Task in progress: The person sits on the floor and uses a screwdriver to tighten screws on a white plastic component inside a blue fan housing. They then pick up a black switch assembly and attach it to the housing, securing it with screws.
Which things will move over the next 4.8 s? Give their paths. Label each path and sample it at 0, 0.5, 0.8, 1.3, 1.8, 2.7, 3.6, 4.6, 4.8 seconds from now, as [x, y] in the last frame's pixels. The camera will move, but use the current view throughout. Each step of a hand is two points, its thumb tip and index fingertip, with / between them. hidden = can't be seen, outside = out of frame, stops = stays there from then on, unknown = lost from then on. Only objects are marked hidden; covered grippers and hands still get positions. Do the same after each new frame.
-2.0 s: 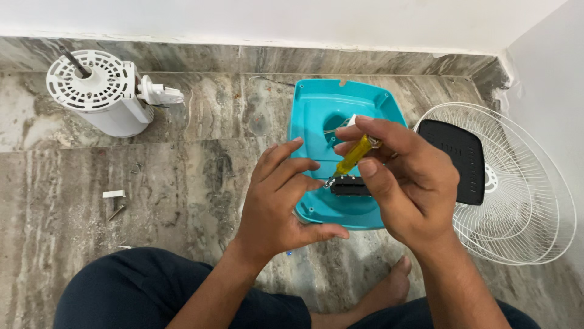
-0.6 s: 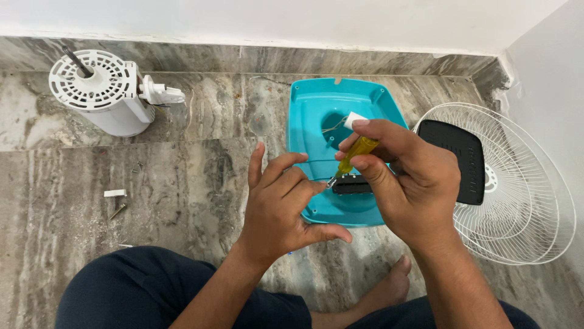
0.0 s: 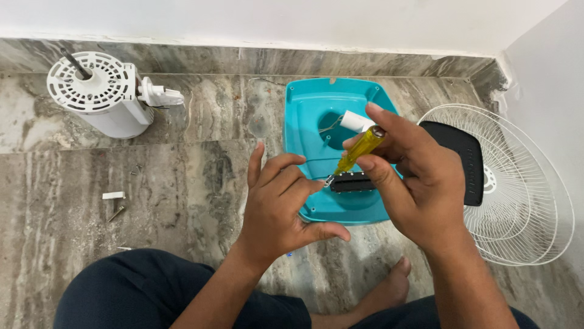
yellow screwdriver: [356, 154] [351, 159] [353, 152] [357, 159] [360, 159] [369, 156] [359, 160] [379, 165] [375, 167]
left hand: [350, 242]/[319, 189] [353, 250]/[324, 193] [356, 256]/[326, 198] [355, 248]/[323, 193] [355, 250]/[323, 194] [362, 258]/[330, 202] [359, 246]/[326, 193] [352, 251]/[331, 201] [332, 228]/[315, 208]
right hand: [359, 161]/[373, 112] [346, 168]/[360, 127] [341, 164]/[357, 118] [362, 162]/[369, 128] [352, 163]/[372, 126] [349, 157]/[377, 108] [348, 165]/[351, 138] [376, 149]/[377, 126] [374, 150]/[372, 128]

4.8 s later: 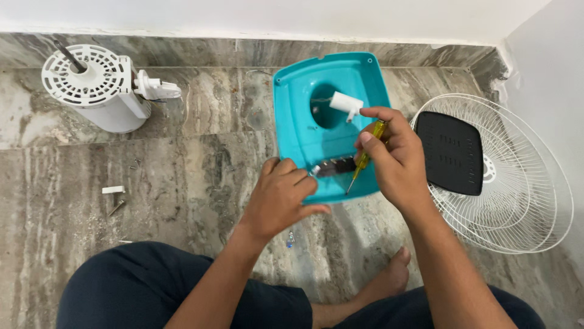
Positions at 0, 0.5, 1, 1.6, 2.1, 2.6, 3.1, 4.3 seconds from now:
teal plastic fan base: [331, 128] [307, 133] [301, 142] [342, 133] [342, 133] [342, 133] [342, 133] [352, 130]
yellow screwdriver: [366, 154] [349, 161] [343, 158] [232, 182] [195, 150] [218, 160] [248, 172] [407, 161]
black switch assembly: [335, 167] [313, 166] [303, 171] [321, 170] hidden hidden hidden hidden
left hand: [326, 216]/[308, 197] [298, 199]/[290, 189] [290, 196]/[287, 186] [140, 157]/[143, 150] [170, 147]/[168, 140] [179, 139]/[178, 141] [188, 127]/[183, 112] [347, 163]/[348, 163]
right hand: [364, 137]/[362, 114] [345, 145]/[342, 121] [336, 156]/[328, 132] [215, 188]/[216, 187] [182, 155]/[182, 150] [174, 149]/[178, 143] [231, 179]/[239, 174] [389, 170]/[390, 173]

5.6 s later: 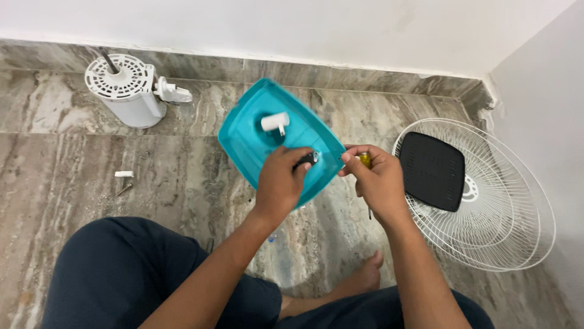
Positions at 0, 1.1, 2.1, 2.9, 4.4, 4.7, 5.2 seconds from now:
teal plastic fan base: [281, 142] [272, 162] [264, 149] stops
yellow screwdriver: [365, 163] [347, 177] [365, 169] [339, 175] hidden [355, 163] [330, 173]
black switch assembly: [308, 160] [313, 177] [306, 170] [307, 174] [302, 168] stops
left hand: [309, 165]/[310, 151] [317, 179]/[321, 169] [304, 170]/[309, 160] [308, 174]/[312, 158] [306, 165]/[310, 151] stops
right hand: [345, 156]/[343, 154] [329, 179]/[334, 174] [342, 165]/[347, 163] [318, 169]/[324, 163] [309, 159]/[322, 157] [328, 147]/[339, 142] [313, 162]/[313, 155]

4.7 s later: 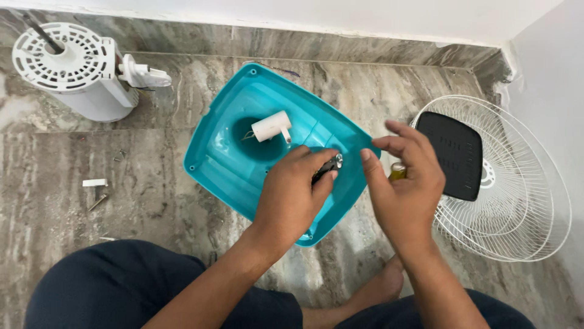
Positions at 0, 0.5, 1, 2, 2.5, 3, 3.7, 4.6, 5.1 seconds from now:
yellow screwdriver: [398, 173] [362, 182] [389, 181] [383, 185] [373, 184] [371, 183] [369, 186] [357, 190] [363, 186]
left hand: [334, 173]/[336, 153] [333, 175]/[335, 156] [333, 175]/[334, 156] [328, 174]/[330, 153] [328, 174]/[330, 155] [328, 174]/[329, 156] [326, 174]/[328, 155] [325, 176]/[327, 156] [323, 169]/[324, 150]
right hand: [361, 151]/[376, 145] [340, 167]/[341, 159] [368, 165]/[371, 146] [369, 188]/[408, 181] [359, 185]/[392, 182] [362, 187]/[382, 177] [364, 193]/[372, 177] [348, 195]/[362, 179] [355, 196]/[366, 174]

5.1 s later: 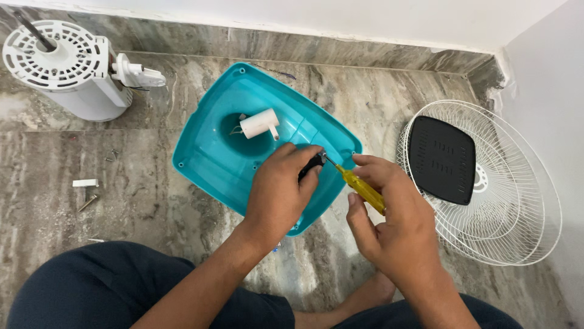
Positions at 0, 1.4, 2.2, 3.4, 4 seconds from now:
teal plastic fan base: [266, 148] [267, 148] [266, 150] [259, 154] [259, 161]
yellow screwdriver: [359, 186] [358, 190] [362, 171] [351, 176] [340, 182]
left hand: [319, 169]/[321, 150] [321, 169]/[322, 150] [320, 171]/[323, 147] [312, 161]/[315, 141] [313, 163]/[312, 140]
right hand: [351, 196]/[362, 173] [339, 190]/[346, 176] [359, 178]/[373, 164] [344, 184]/[358, 167] [332, 187]/[345, 175]

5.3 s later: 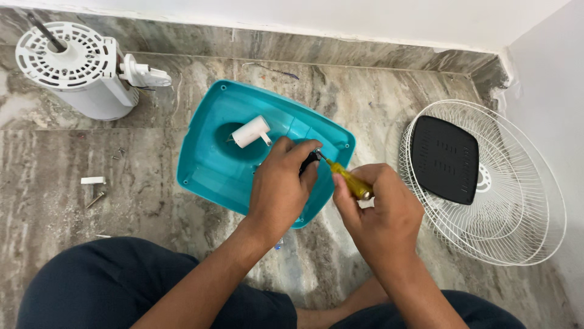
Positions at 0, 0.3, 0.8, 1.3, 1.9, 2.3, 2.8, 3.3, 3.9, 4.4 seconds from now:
yellow screwdriver: [347, 178] [348, 172] [351, 177] [346, 180] [345, 175] [343, 179] [340, 179] [342, 181] [336, 181] [336, 183]
left hand: [317, 164]/[317, 143] [317, 165]/[317, 145] [314, 166]/[315, 145] [314, 166]/[315, 147] [313, 167]/[315, 148] [312, 169]/[315, 150] [313, 169]/[315, 149] [312, 169]/[315, 152] [308, 170]/[312, 154] [306, 171]/[310, 157]
right hand: [335, 177]/[356, 176] [337, 184]/[354, 169] [341, 184]/[360, 166] [336, 186]/[352, 180] [338, 184]/[352, 168] [334, 185]/[357, 180] [334, 192]/[339, 175] [333, 189]/[342, 173] [345, 200]/[340, 178] [334, 193]/[339, 178]

